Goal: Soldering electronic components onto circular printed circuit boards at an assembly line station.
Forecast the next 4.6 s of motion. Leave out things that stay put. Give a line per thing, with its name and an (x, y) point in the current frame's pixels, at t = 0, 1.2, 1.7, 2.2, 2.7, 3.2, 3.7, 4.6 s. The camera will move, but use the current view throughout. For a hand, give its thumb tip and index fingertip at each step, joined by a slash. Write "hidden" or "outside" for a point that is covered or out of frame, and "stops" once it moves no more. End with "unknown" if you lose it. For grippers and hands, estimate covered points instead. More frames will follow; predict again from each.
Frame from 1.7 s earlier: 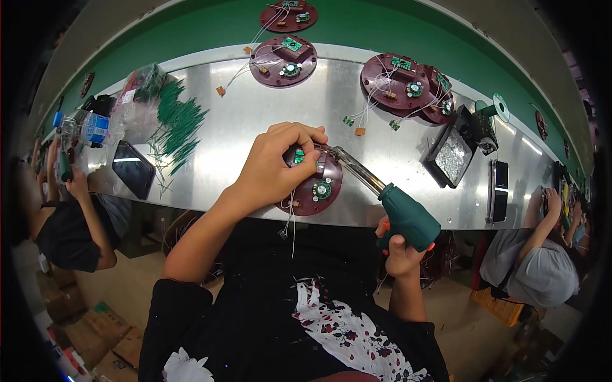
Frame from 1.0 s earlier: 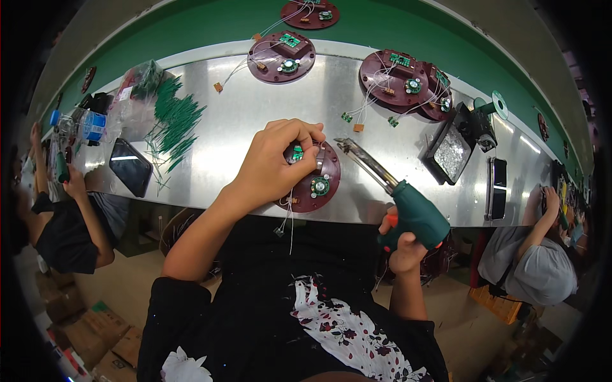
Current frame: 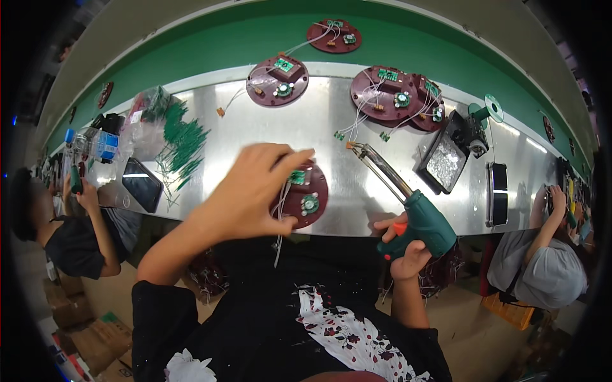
green soldering gun: (423, 216) (430, 218) (439, 216) (445, 212) (451, 210) (454, 208) (454, 199) (416, 212)
maroon disc with circuit boards and wires: (296, 194) (318, 32) stops
maroon disc with circuit boards and wires: (334, 36) (334, 36) (375, 15) (313, 117) (313, 117) (313, 154) (304, 168) (302, 171)
maroon disc with circuit boards and wires: (277, 81) (277, 81) (277, 81) (277, 81) (252, 85) (248, 92) stops
left hand: (296, 218)/(310, 153) (289, 10)/outside (373, 36)/outside (311, 116)/(309, 60) (270, 90)/(236, 70) (314, 185)/(312, 136) (196, 163)/(192, 158) (290, 150)/(289, 147)
right hand: (418, 248)/(401, 208) (425, 248)/(402, 214) (438, 244)/(416, 209) (447, 235)/(420, 206) (454, 228)/(424, 204) (457, 227)/(429, 202) (460, 215)/(429, 195) (411, 238)/(401, 204)

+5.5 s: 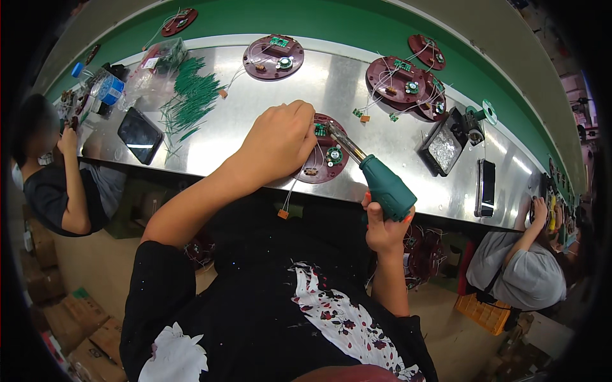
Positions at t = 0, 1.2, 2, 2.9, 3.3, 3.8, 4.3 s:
green soldering gun: (382, 181) (386, 184) (387, 183) (422, 190) (391, 191) stops
left hand: (309, 128)/(311, 118) (311, 129)/(307, 122) (310, 130)/(305, 124) (305, 138)/(305, 131) (306, 137)/(303, 131) (307, 136)/(310, 124) (307, 135)/(310, 123)
right hand: (368, 202)/(370, 186) (368, 204)/(373, 187) (373, 203)/(376, 182) (415, 212)/(402, 184) (379, 213)/(381, 186) (374, 213)/(382, 183) (375, 216)/(383, 182)

